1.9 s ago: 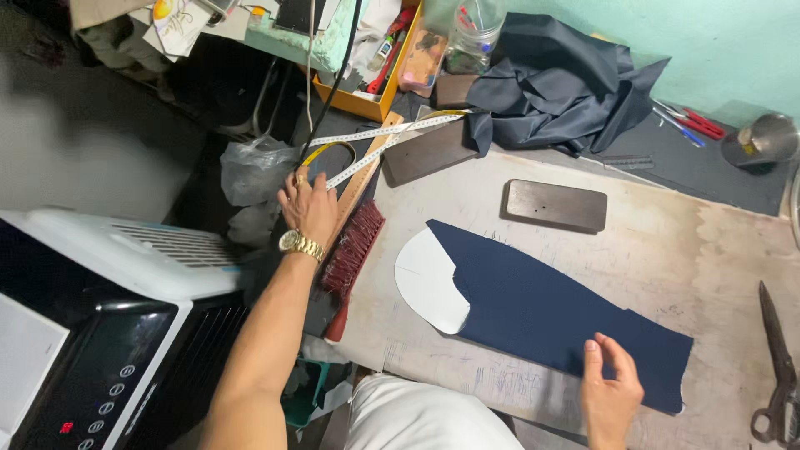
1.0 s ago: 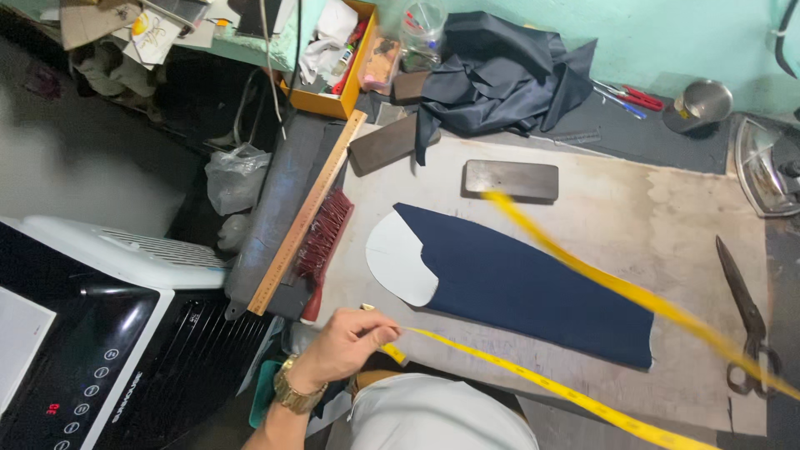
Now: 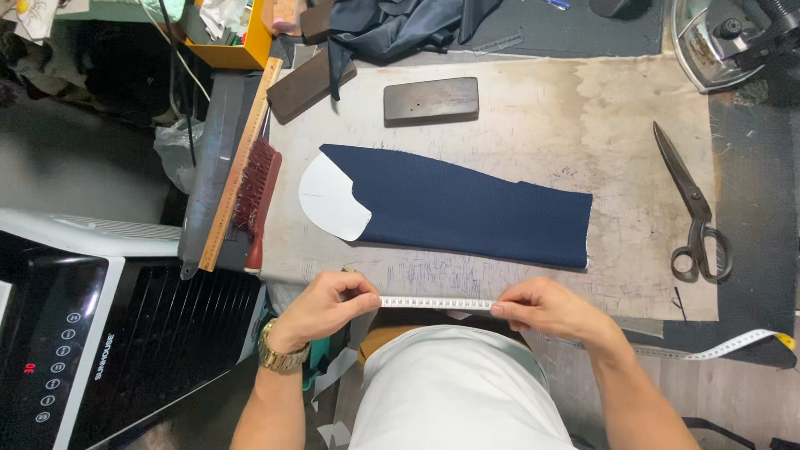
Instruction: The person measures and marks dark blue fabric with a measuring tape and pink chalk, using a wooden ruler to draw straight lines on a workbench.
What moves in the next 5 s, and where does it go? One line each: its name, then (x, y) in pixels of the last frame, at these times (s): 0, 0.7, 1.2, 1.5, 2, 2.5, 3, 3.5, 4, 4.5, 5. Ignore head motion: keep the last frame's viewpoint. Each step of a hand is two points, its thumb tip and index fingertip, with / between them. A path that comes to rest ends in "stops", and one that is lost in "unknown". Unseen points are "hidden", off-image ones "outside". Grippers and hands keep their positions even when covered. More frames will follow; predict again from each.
white and yellow measuring tape: (438, 302) (407, 259) (392, 224) (378, 229) (366, 235) (366, 240) (378, 246) (360, 221) (406, 262) (403, 276) (439, 283)
red hand brush: (256, 194) (256, 194) (256, 194) (256, 194) (253, 201) (281, 209) (281, 209) (275, 191) (257, 200) stops
dark rectangular weight block: (306, 85) (306, 85) (325, 79) (369, 75) stops
left hand: (378, 299)/(380, 304) (387, 233)/(388, 241) (293, 99)/(278, 78) (329, 123)/(340, 115) (238, 235)/(230, 224) (244, 217)/(234, 212) (220, 204)/(205, 198) (274, 212)/(255, 191) (407, 230)/(403, 258) (341, 280)/(347, 288) (347, 272)/(343, 279)
right hand: (495, 309)/(493, 321) (422, 279)/(436, 299) (393, 241)/(394, 262) (382, 244)/(379, 252) (366, 242)/(367, 253) (373, 249)/(373, 259) (384, 255)/(381, 264) (369, 234)/(357, 237) (416, 142)/(396, 139) (592, 325)/(615, 352) (543, 296)/(557, 311)

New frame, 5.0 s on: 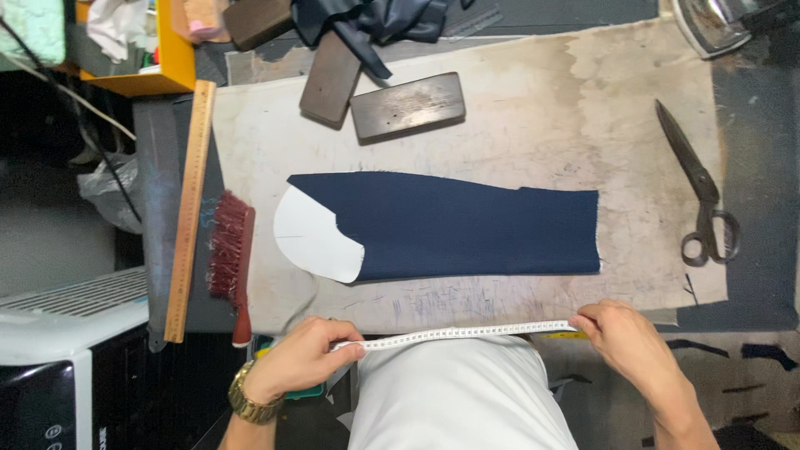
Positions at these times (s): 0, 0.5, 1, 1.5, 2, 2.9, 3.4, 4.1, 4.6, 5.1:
white and yellow measuring tape: (462, 333) (390, 309) (346, 300) (389, 327) (377, 285) (371, 281) (365, 232) (451, 223) (459, 224) (452, 225)
left hand: (363, 350)/(359, 355) (335, 326)/(338, 328) (279, 317)/(285, 317) (299, 270)/(301, 266) (284, 258)/(270, 241) (291, 253)/(281, 236) (298, 248)/(287, 233) (313, 247)/(303, 233) stops
right hand: (570, 321)/(585, 333) (464, 292)/(462, 290) (411, 292)/(415, 296) (316, 283)/(323, 283) (308, 234)/(321, 239) (309, 230)/(324, 240) (421, 236)/(431, 248) (608, 226)/(609, 233) (600, 227)/(614, 231) (599, 228)/(616, 231)

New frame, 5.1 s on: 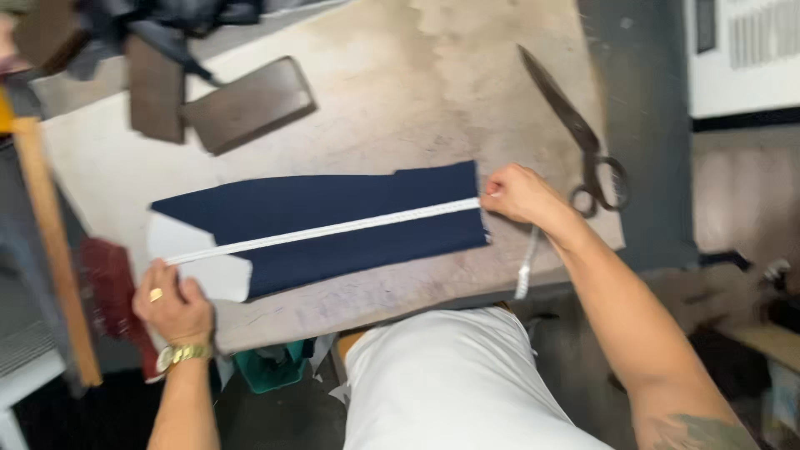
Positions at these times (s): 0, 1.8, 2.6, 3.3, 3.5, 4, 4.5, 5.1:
white and yellow measuring tape: (325, 230) (290, 231) (331, 232) (360, 220) (366, 218) (368, 216) (370, 217) (350, 227)
pink tailor's chalk: hidden hidden (420, 227) (468, 202) (471, 202) (472, 202) (470, 199) (381, 234)
right hand: (483, 202)/(499, 203) (474, 207)/(480, 208) (485, 208)/(489, 212) (488, 201)/(497, 210) (489, 201)/(499, 210) (490, 201)/(496, 210) (491, 201)/(497, 210) (479, 208)/(490, 217)

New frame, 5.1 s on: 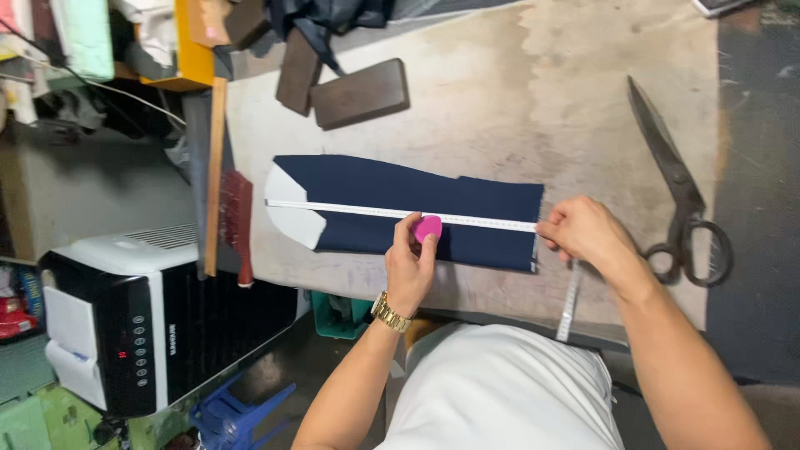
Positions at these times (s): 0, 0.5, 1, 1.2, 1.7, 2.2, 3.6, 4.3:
white and yellow measuring tape: (400, 214) (400, 215) (367, 206) (368, 207) (276, 163) hidden (201, 25) (201, 25)
dark blue fabric sleeve piece: (394, 212) (394, 212) (394, 212) (394, 212) (394, 212) (402, 194) (364, 203) (406, 158)
pink tailor's chalk: (429, 229) (184, 70) hidden hidden hidden hidden hidden hidden
left hand: (427, 235)/(415, 213) (183, 76)/(182, 77) unknown
right hand: (536, 232)/(546, 245) (524, 248)/(528, 265) (386, 298)/(383, 303) (295, 273)/(298, 267) (411, 251)/(423, 238) (539, 253)/(555, 251) (479, 217)/(494, 232) (499, 204)/(525, 188)

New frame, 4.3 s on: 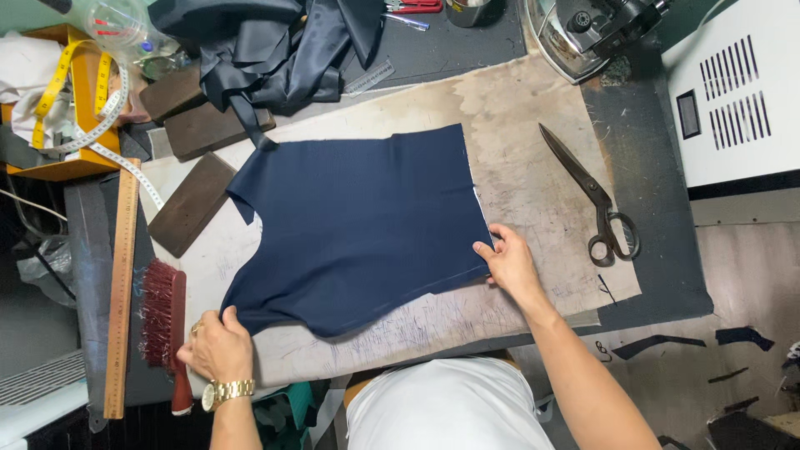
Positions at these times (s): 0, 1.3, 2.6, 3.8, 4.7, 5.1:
wooden ruler: (122, 288) (122, 288) (103, 296) (106, 312) (458, 219) (458, 204)
pink tailor's chalk: hidden hidden hidden (374, 195) (527, 275) (525, 271)
left hand: (233, 309)/(223, 318) (403, 154)/(408, 136) (102, 346)/(89, 340) (191, 329)/(181, 328) (484, 287)/(474, 250) (478, 273)/(472, 237)
right hand: (475, 244)/(488, 227) (405, 328)/(403, 303) (56, 106)/(67, 112) (369, 196)/(375, 203) (517, 272)/(514, 265) (514, 268)/(513, 264)

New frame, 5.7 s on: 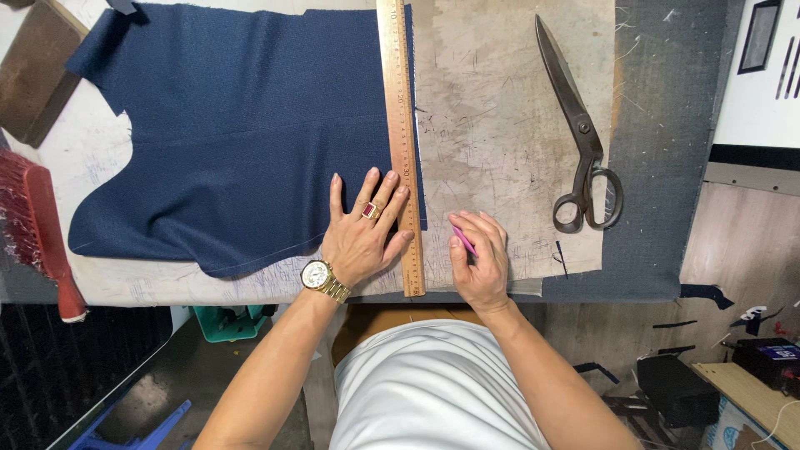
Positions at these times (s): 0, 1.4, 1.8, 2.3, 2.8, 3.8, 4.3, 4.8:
dark blue fabric sleeve piece: (256, 138) (256, 138) (271, 148) (255, 133) (253, 129) (252, 153) stops
wooden ruler: (401, 138) (476, 159) (476, 159) (476, 159) (476, 159) (483, 165) (413, 156) (379, 152)
pink tailor's chalk: (464, 240) (443, 209) (401, 191) (420, 98) (407, 125) (467, 323) (529, 298) (562, 300)
left hand: (412, 229)/(410, 187) (298, 122)/(301, 96) (237, 76)/(230, 46) (275, 237)/(266, 204) (269, 111)/(260, 79) (439, 289)/(419, 306) (420, 293)/(418, 297) (407, 258)/(389, 211)
right hand: (451, 234)/(455, 234) (429, 207)/(426, 193) (390, 190)/(388, 176) (408, 98)/(406, 93) (399, 125)/(399, 118) (456, 323)/(456, 330) (510, 299)/(507, 291) (546, 295)/(550, 288)

